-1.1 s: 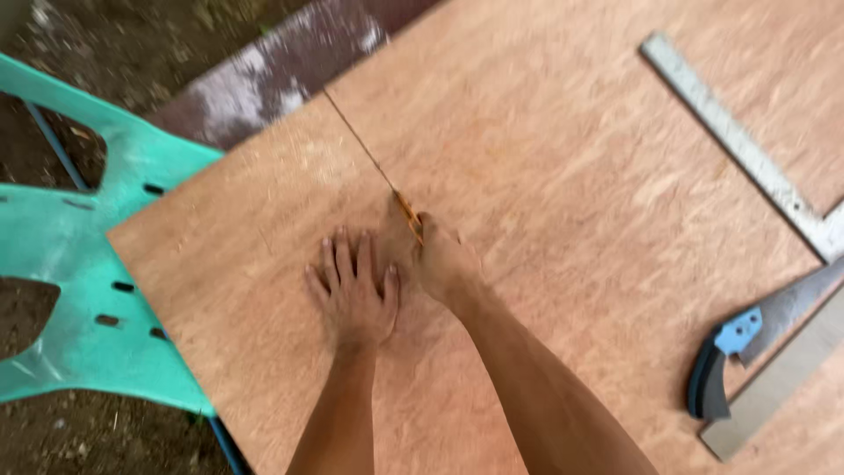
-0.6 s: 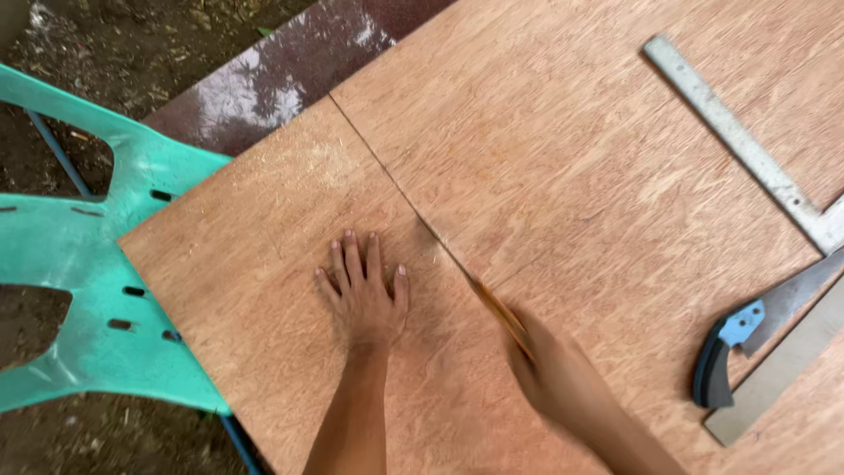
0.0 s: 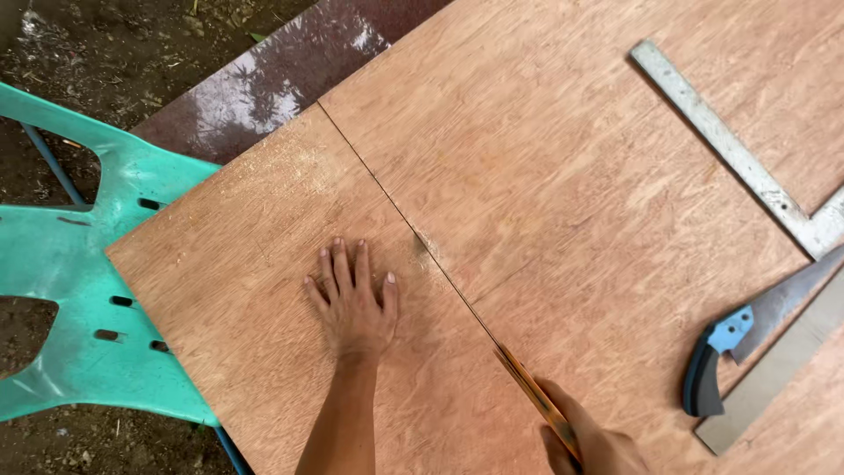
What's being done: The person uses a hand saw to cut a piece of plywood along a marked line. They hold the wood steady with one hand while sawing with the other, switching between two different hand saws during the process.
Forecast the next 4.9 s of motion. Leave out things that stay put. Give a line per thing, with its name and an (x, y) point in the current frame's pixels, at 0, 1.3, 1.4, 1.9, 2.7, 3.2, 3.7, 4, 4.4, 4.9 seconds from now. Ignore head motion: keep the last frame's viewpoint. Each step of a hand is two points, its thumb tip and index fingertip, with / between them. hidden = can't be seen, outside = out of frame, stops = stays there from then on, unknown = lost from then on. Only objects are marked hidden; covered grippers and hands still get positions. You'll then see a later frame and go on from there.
orange-handled hand saw: (512, 364) (425, 247) (425, 247) (425, 247) (425, 247) (425, 247) (411, 225) (411, 233) (473, 314) (420, 242)
left hand: (391, 277)/(359, 240) (377, 262)/(342, 232) (417, 280)/(372, 256) (494, 387)/(486, 350) (451, 334)/(447, 293) (409, 318)/(375, 292) (414, 324)/(381, 296) (436, 322)/(416, 280) (438, 324)/(417, 282) (438, 329)/(416, 288)
right hand: (520, 384)/(521, 336) (566, 373)/(583, 335) (565, 371)/(583, 334) (564, 366)/(581, 327) (566, 362)/(582, 325) (562, 357)/(581, 321) (414, 255)/(426, 232) (405, 247)/(410, 203) (483, 347)/(490, 304) (425, 260)/(430, 235)

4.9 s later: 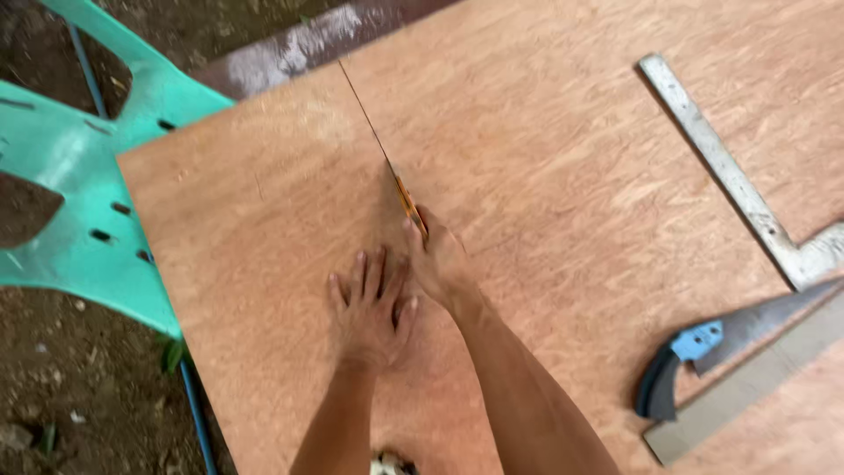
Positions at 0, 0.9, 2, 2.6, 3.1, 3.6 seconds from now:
orange-handled hand saw: (407, 202) (461, 309) (404, 195) (404, 198) (483, 387) (412, 217)
right hand: (410, 221)/(422, 205) (473, 356)/(486, 334) (407, 222)/(418, 212) (426, 258)/(430, 244) (492, 391)/(508, 365) (421, 256)/(445, 230)

